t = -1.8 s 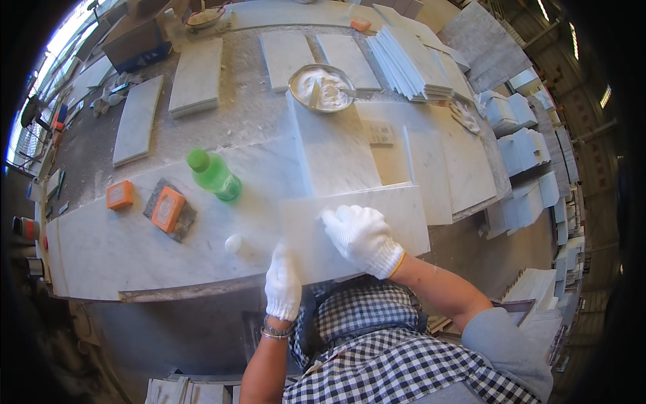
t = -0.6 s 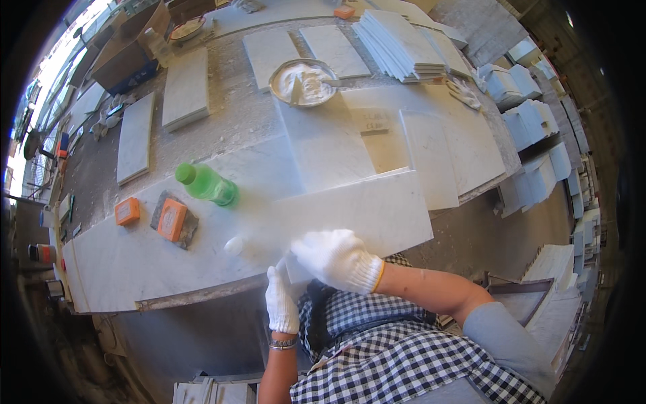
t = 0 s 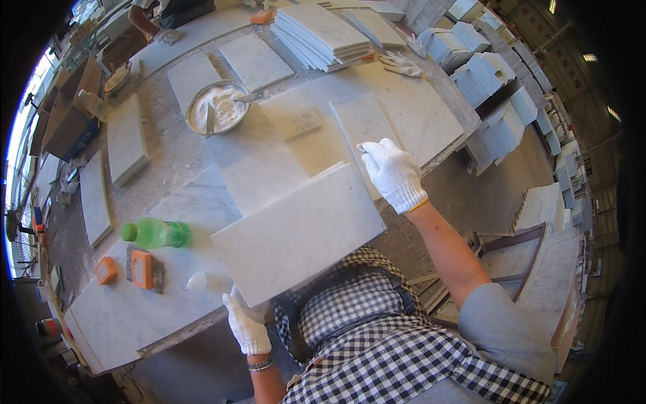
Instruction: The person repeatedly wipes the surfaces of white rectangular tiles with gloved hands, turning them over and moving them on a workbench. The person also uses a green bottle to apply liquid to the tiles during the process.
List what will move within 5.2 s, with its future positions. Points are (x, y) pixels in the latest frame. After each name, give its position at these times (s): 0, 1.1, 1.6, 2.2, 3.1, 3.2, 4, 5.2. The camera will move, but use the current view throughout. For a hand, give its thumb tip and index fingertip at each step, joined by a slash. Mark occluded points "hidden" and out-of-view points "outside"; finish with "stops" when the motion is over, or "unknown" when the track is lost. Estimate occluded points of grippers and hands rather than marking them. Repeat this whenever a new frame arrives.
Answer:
white marble tile: (300, 234) (292, 237) (290, 237) (292, 237) (301, 234) (304, 237) (305, 252) (418, 161)
white marble tile: hidden hidden hidden hidden hidden hidden (342, 214) (307, 240)
small gray scraper blade: (360, 147) (329, 264) (383, 189) (362, 162) (330, 149) stops
left hand: (222, 297)/(238, 280) (220, 291)/(230, 280) (219, 291)/(226, 280) (223, 293)/(235, 282) (280, 293)/(304, 297) (297, 292)/(316, 294) (323, 286)/(324, 291) (340, 290)/(337, 281)
right hand: (359, 159)/(360, 153) (343, 270)/(347, 266) (392, 197)/(389, 189) (377, 171)/(367, 163) (348, 186)/(347, 166) (361, 192)/(361, 174) (399, 250)/(388, 259) (464, 209)/(436, 198)

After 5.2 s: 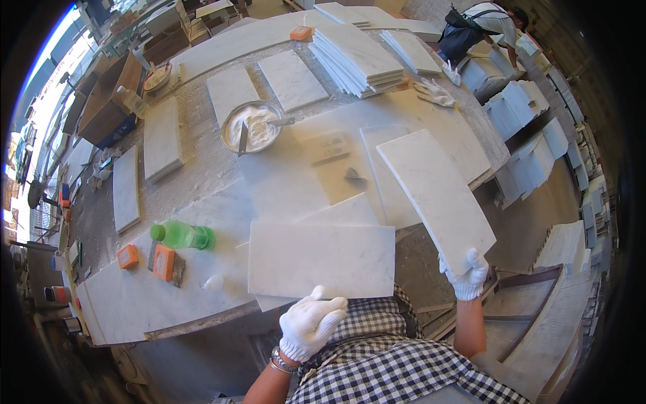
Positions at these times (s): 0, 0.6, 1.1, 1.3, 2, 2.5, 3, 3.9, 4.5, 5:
white marble tile: (437, 198) (400, 74) (364, 52) stops
white marble tile: (321, 261) (331, 266) (339, 259) (334, 263) (321, 260) (321, 260) (321, 261) (313, 279) (343, 265) (352, 266)
left hand: (343, 312)/(342, 303) (311, 267)/(286, 238) (308, 272)/(286, 241) (307, 262)/(283, 234) (307, 328)/(305, 320) (317, 320)/(316, 313) (322, 304)/(327, 305) (308, 306)/(292, 282) (334, 298)/(333, 275) (329, 296)/(332, 274)
right hand: (476, 249)/(451, 235) (431, 100)/(413, 93) (384, 83)/(386, 100) (402, 129)/(406, 146) (271, 265)/(268, 214) (378, 269)/(397, 226) (384, 271)/(393, 242) (375, 297)/(367, 289) (421, 273)/(409, 272) (433, 281)/(405, 274)

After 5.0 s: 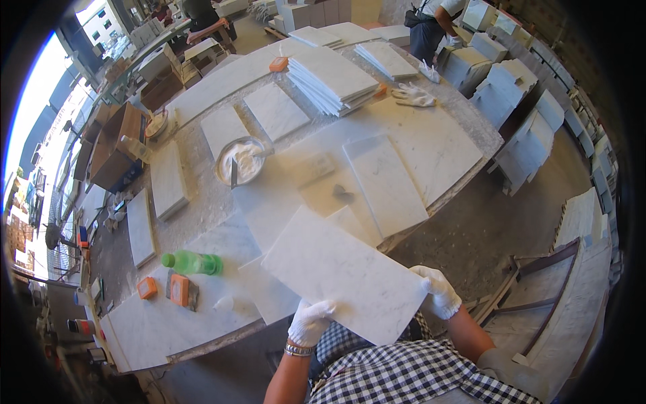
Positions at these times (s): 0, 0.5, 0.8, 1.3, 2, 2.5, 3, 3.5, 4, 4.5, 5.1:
white marble tile: (344, 275) (331, 275) (318, 283) (318, 282) (318, 281) (319, 280) (317, 281) (324, 278) (407, 212) (432, 188) (431, 186)
white marble tile: (271, 288) (271, 288) (271, 288) (271, 288) (271, 288) (271, 288) (271, 288) (271, 288) (271, 288) (308, 271) (312, 273)
left hand: (329, 306)/(331, 285) (334, 306)/(338, 292) (325, 309)/(334, 297) (332, 310)/(343, 304) (300, 313)/(321, 314) (273, 324)/(303, 323) (284, 316)/(280, 304) (279, 307)/(292, 297) (313, 258)/(307, 246) (298, 263)/(284, 242) (303, 262)/(288, 243)
right hand: (427, 280)/(402, 277) (402, 277)/(389, 270) (382, 286)/(375, 290) (386, 272)/(378, 280) (379, 262)/(393, 249) (372, 239)/(382, 235) (372, 270)/(376, 251) (385, 282)/(369, 275) (434, 264)/(425, 249) (445, 240)/(438, 232) (436, 232)/(433, 230)

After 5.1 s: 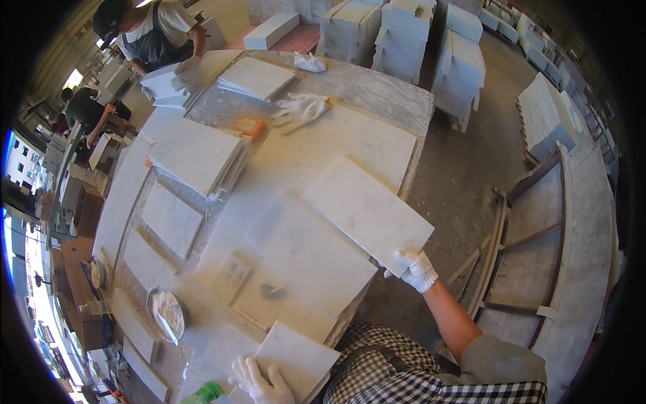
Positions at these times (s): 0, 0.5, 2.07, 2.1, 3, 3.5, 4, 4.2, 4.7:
white marble tile: (367, 213) (363, 221) (277, 76) (272, 75) (254, 76) stops
white marble tile: (290, 366) (286, 371) hidden hidden hidden (290, 363) (292, 350) (294, 351) (294, 339)
left hand: (274, 368)/(251, 359) (270, 371)/(249, 362) (287, 377)/(263, 367) (288, 379)/(264, 368) (288, 372)/(262, 362) (332, 324)/(297, 305) (284, 399)/(256, 400) outside/(275, 402) outside/(282, 392)
right hand: (397, 255)/(393, 253) (393, 267)/(391, 267) (296, 89)/(294, 91) (287, 82)/(286, 85) (336, 186)/(349, 212) (399, 259)/(391, 282) (366, 306)/(367, 304) (315, 346)/(307, 310) outside/(239, 395)

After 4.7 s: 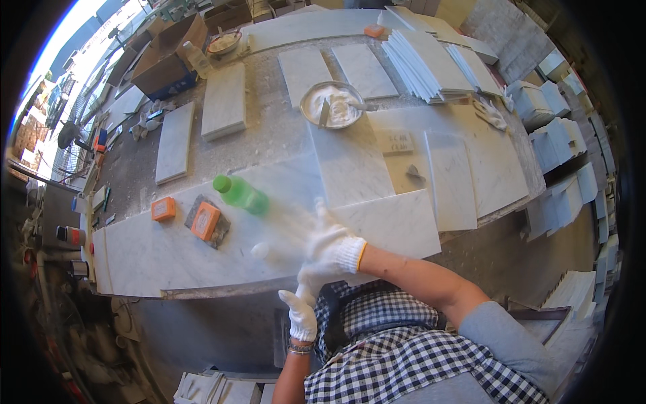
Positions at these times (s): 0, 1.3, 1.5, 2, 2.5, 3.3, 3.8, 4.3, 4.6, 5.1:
small gray scraper blade: (414, 173) (414, 173) (414, 173) (415, 172) (400, 226) (376, 263) (366, 256) (370, 266) (372, 296) (384, 283)
left hand: (279, 290)/(307, 268) (273, 289)/(303, 268) (275, 285)/(294, 260) (306, 244)/(287, 235) (309, 244)/(292, 233) (312, 241)/(296, 231) (312, 242)/(295, 233) (313, 242)/(296, 232) (311, 240)/(296, 230) (307, 242)/(293, 230)
right hand: (299, 273)/(285, 230) (330, 318)/(318, 272) (422, 241)/(443, 205) (420, 188)/(420, 172) (409, 222)/(402, 215) (388, 270)/(379, 260) (381, 270)/(375, 263) (376, 271)/(371, 263) (380, 300)/(373, 295) (388, 293)/(384, 283)

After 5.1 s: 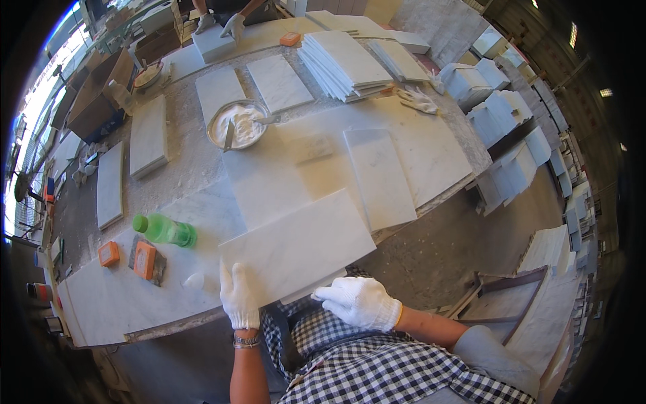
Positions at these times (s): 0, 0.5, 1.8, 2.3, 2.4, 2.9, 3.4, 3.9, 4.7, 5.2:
white marble tile: (298, 246) (293, 247) (297, 248) (296, 247) (298, 249) (298, 249) (298, 249) (305, 245) (287, 255) (291, 246)
small gray scraper blade: (315, 297) hidden hidden (425, 227) (413, 235) (351, 224) (312, 177) (355, 165) hidden hidden
left hand: (237, 266)/(224, 256) (234, 267)/(220, 260) (230, 268)/(220, 260) (243, 268)/(217, 261) (268, 272)/(235, 249) (373, 316)/(369, 292) (317, 335)/(305, 314) (295, 264)/(265, 235) (260, 274)/(225, 254) (224, 272)/(210, 253)
right hand: (326, 304)/(321, 295) (322, 228)/(322, 225) (330, 257)/(333, 253) (425, 237)/(425, 230) (415, 244)/(414, 237) (360, 229)/(358, 219) (322, 180)/(321, 178) (359, 176)/(358, 165) (309, 224)/(322, 189) (270, 276)/(264, 236)

